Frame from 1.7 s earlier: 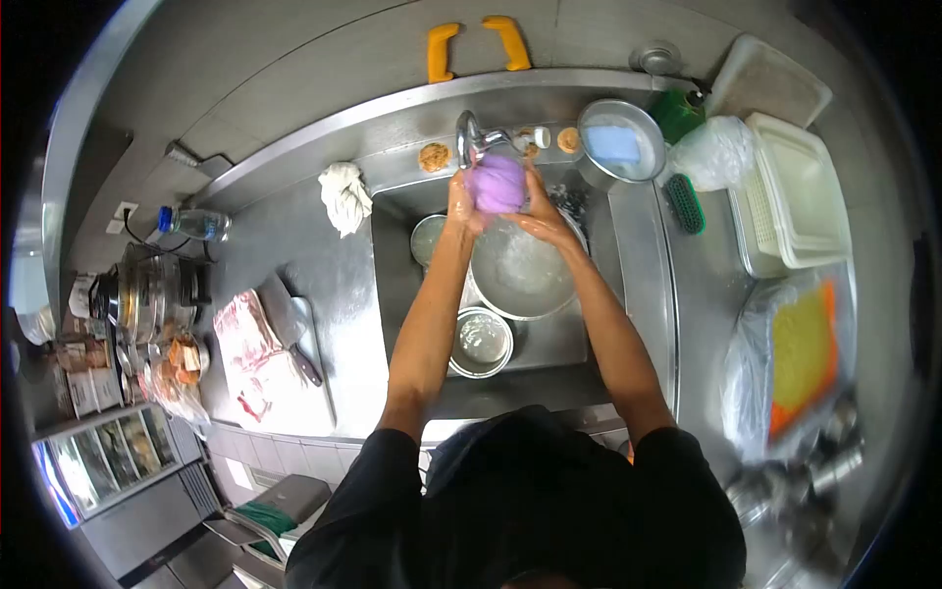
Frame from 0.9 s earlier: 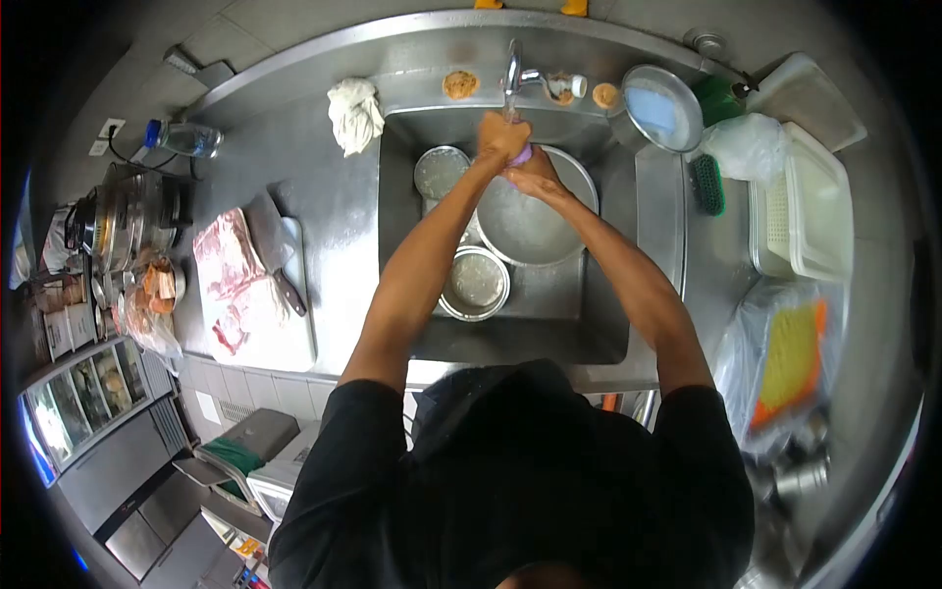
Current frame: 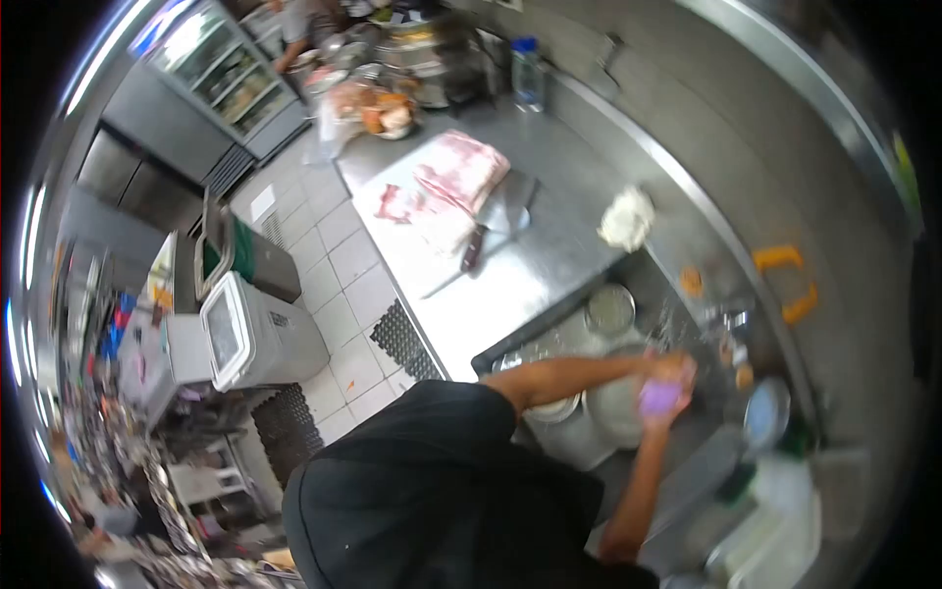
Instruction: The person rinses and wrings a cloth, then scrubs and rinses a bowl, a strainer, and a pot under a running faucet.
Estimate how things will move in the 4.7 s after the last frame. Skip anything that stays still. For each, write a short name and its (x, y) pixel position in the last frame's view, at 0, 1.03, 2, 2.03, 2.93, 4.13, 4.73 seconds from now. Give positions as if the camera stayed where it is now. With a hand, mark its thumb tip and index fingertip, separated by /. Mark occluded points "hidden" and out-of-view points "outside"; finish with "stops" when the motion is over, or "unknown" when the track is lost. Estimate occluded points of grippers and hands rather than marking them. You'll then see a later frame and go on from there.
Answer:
purple cloth: (661, 395) (336, 416) hidden hidden hidden hidden hidden
steel pot: (551, 403) (551, 403) (551, 403) (551, 403) (548, 378) (634, 368) (532, 385)
left hand: (668, 371)/(670, 365) (336, 432)/(327, 403) (370, 425)/(373, 421) (368, 421)/(371, 417) (380, 424)/(382, 423) (428, 339)/(426, 338) (443, 334)/(441, 329)
right hand: (683, 393)/(674, 363) (420, 397)/(431, 375) (561, 403)/(567, 405) (563, 404)/(572, 406) (574, 384)/(579, 384) (642, 389)/(646, 393) (566, 393)/(569, 402)

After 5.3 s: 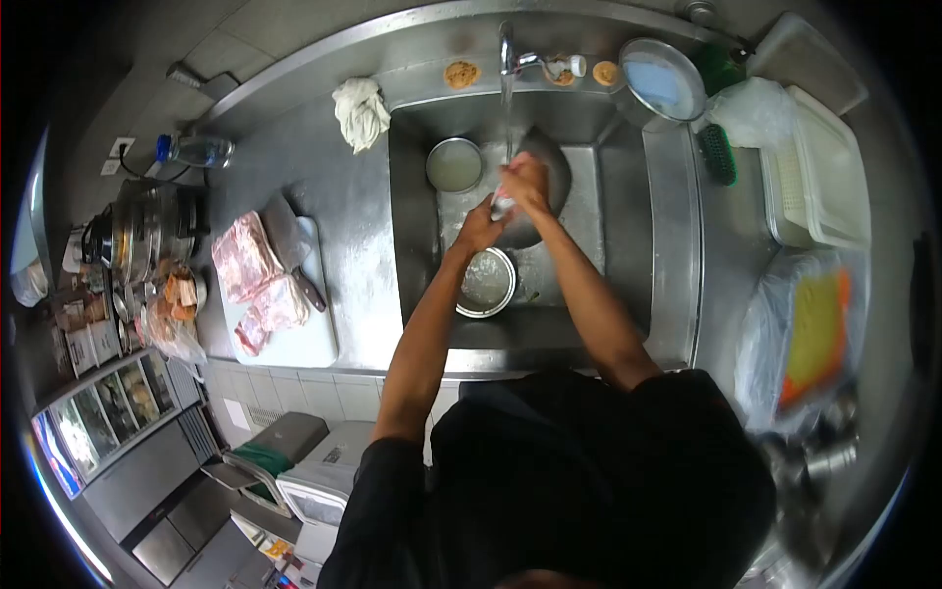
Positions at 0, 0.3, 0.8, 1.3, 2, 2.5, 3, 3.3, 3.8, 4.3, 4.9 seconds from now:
large steel mixing bowl: (536, 188) (498, 181) (548, 161) (528, 146) (551, 239) (602, 238) hidden hidden hidden hidden hidden
steel pot: (483, 283) (483, 283) (483, 283) (483, 283) (483, 283) (483, 283) (483, 283) (483, 283) (483, 283) (480, 279) (523, 202)
left hand: (516, 207)/(498, 190) (448, 128)/(455, 151) (576, 96)/(567, 83) (456, 123)/(440, 105) (437, 284)/(459, 272) (402, 275)/(426, 254) (427, 274)/(438, 267) (431, 262)/(440, 256) (469, 265)/(480, 269) (454, 256)/(437, 264) (519, 185)/(512, 181)
right hand: (501, 167)/(509, 168) (542, 122)/(541, 117) (609, 130)/(603, 136) (602, 187)/(571, 181) (521, 377)/(517, 372) (678, 372)/(673, 360) unknown

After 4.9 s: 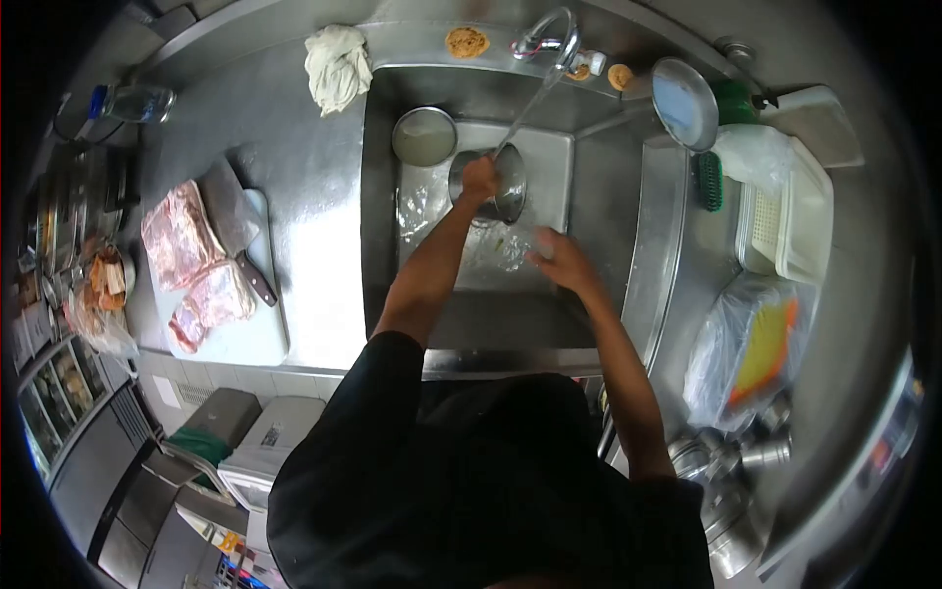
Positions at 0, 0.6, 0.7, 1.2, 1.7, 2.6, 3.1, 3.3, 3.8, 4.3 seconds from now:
steel pot: (493, 186) (477, 173) (467, 173) (494, 142) (509, 182) (504, 193) (533, 175) (532, 173) (526, 140) (525, 134)
steel pot: hidden (485, 168) (484, 177) (533, 167) hidden hidden hidden hidden hidden (585, 171)
left hand: (498, 171)/(490, 165) (484, 133)/(466, 133) (508, 159)/(494, 156) (521, 144)/(492, 152) (489, 153)/(463, 169) (519, 131)/(496, 130) (475, 141)/(502, 153) (482, 134)/(483, 138) (479, 136)/(489, 134) (489, 132)/(466, 90)
right hand: (529, 251)/(539, 227) (478, 222)/(487, 207) (474, 209)/(477, 193) (543, 162)/(569, 157) (555, 179)/(562, 173) (535, 174)/(532, 170) (583, 164)/(576, 157) (588, 157)/(582, 156) (505, 203)/(508, 187) (677, 120)/(668, 88)

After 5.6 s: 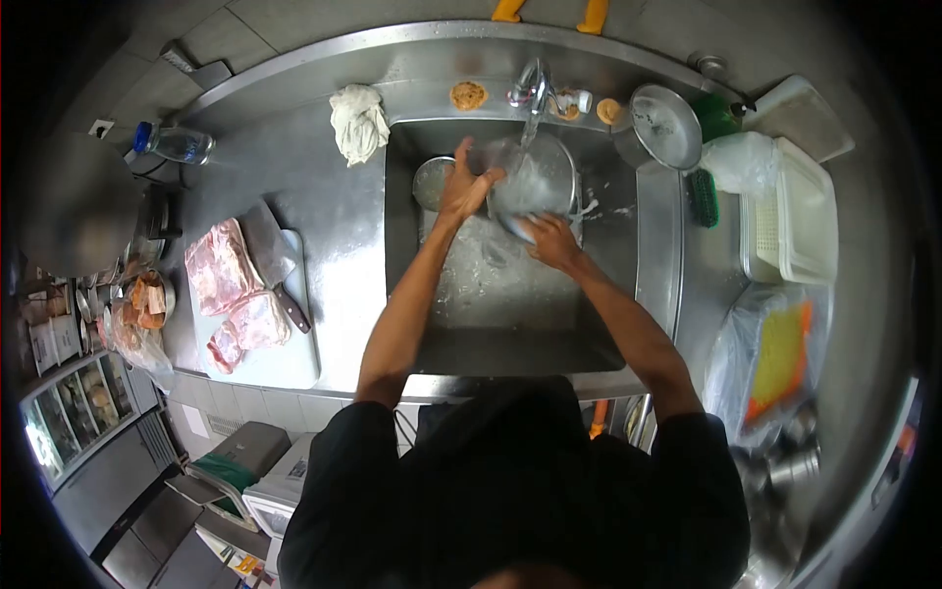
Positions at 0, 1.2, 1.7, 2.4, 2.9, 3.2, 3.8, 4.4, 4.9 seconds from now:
steel pot: (527, 183) (520, 198) (522, 197) (506, 223) (505, 218) (530, 229) (532, 196) (511, 227) (512, 237)
blue sponge: (518, 228) (503, 242) (509, 222) (524, 259) (562, 197) (576, 173) hidden hidden (516, 200)
left hand: (505, 186)/(477, 156) (497, 206)/(475, 169) (498, 195)/(458, 178) (492, 217)/(463, 179) (456, 172)/(456, 182) (481, 171)/(497, 190) (464, 177)/(490, 194) (503, 195)/(496, 196) (486, 217)/(489, 191)
right hand: (524, 243)/(514, 221) (505, 228)/(496, 217) (500, 240)/(503, 220) (531, 266)/(514, 249) (544, 195)/(542, 188) (562, 167)/(562, 160) (574, 201)/(555, 195) (493, 150)/(491, 143) (522, 152)/(521, 156)

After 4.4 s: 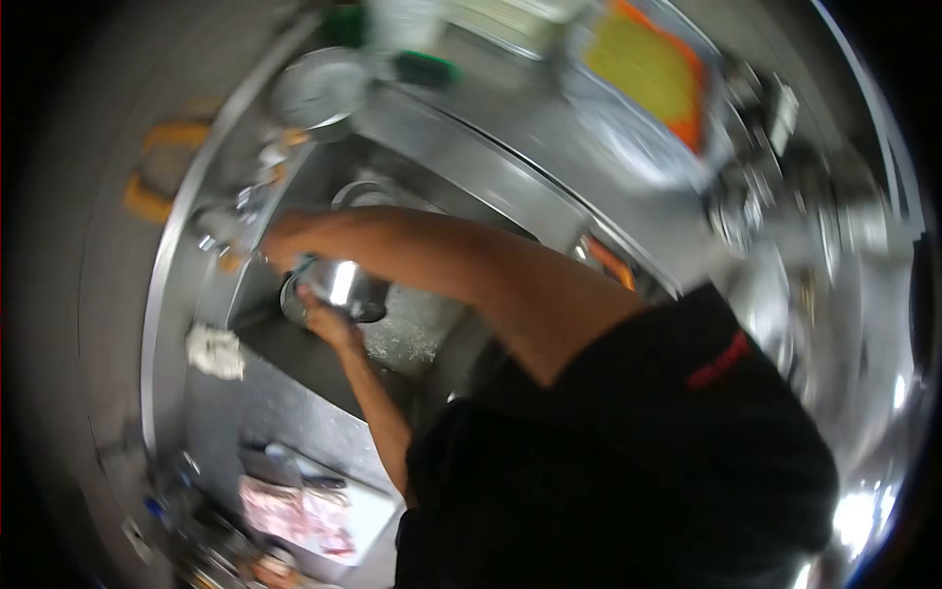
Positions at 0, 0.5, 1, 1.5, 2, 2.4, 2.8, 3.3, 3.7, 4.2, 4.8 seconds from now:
steel pot: (341, 289) (368, 278) (407, 369) (405, 373) (411, 370) (414, 364) (357, 308) (326, 261) (340, 259) (336, 257) (300, 236)
blue sponge: hidden (332, 262) (375, 366) (376, 364) (378, 362) (381, 355) (334, 294) (337, 239) (341, 199) (344, 188) (459, 258)
left hand: (306, 287)/(314, 284) (335, 294)/(314, 281) (363, 380)/(384, 384) (363, 376)/(383, 384) (368, 378)/(381, 381) (368, 368)/(389, 374) (315, 305)/(336, 316) (265, 271)/(291, 280) (285, 306)/(305, 285) (277, 248)/(301, 265) (283, 221)/(274, 216)
right hand: (279, 263)/(274, 259) (277, 253)/(284, 253) (363, 295)/(375, 288) unknown

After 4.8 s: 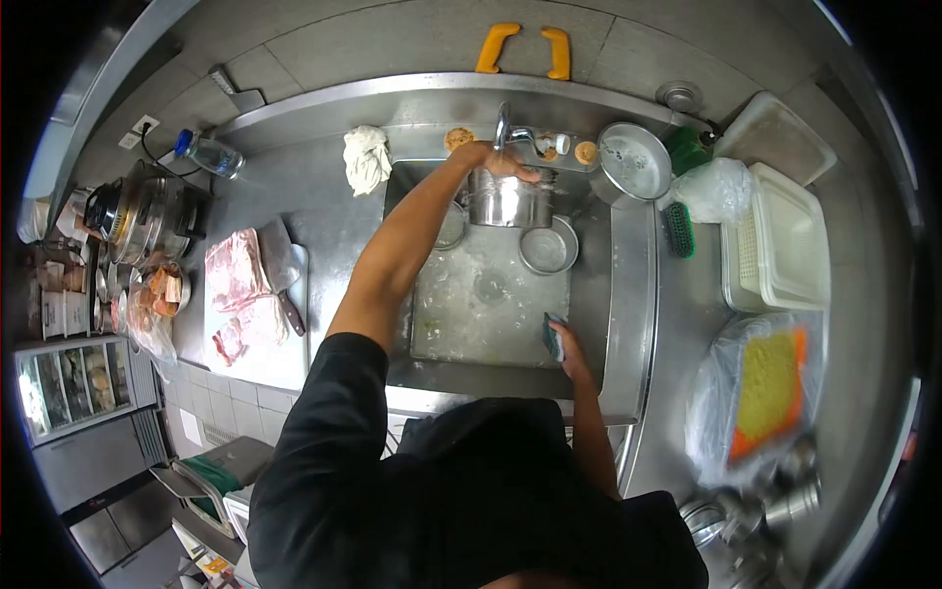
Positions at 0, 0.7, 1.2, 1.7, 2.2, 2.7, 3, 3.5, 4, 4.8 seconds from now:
steel pot: (511, 197) (498, 244) (470, 254) (487, 271) (696, 298) (706, 286) stops
steel pot: (548, 246) (548, 246) (548, 246) (548, 246) (548, 246) (548, 246) (548, 246) (548, 246) (527, 236) (516, 233)
blue sponge: (553, 337) (549, 335) (553, 343) (554, 355) (544, 365) (551, 359) (561, 365) (555, 305) (578, 319) (570, 252)
left hand: (535, 185)/(524, 170) (498, 263)/(501, 253) (512, 223)/(495, 221) (525, 217)/(517, 223) (694, 338)/(707, 330) (540, 230)/(531, 213) (467, 240)/(453, 234) (497, 257)/(497, 245) (523, 242)/(519, 239) (442, 188)/(479, 196)
right hand: (554, 319)/(550, 316) (541, 338)/(552, 326) (546, 351)/(556, 335) (547, 367)/(555, 350) (543, 376)/(550, 359) (552, 362)/(550, 346) (562, 360)/(560, 344) (553, 304)/(561, 285) (577, 312)/(587, 292) (539, 245)/(529, 233)

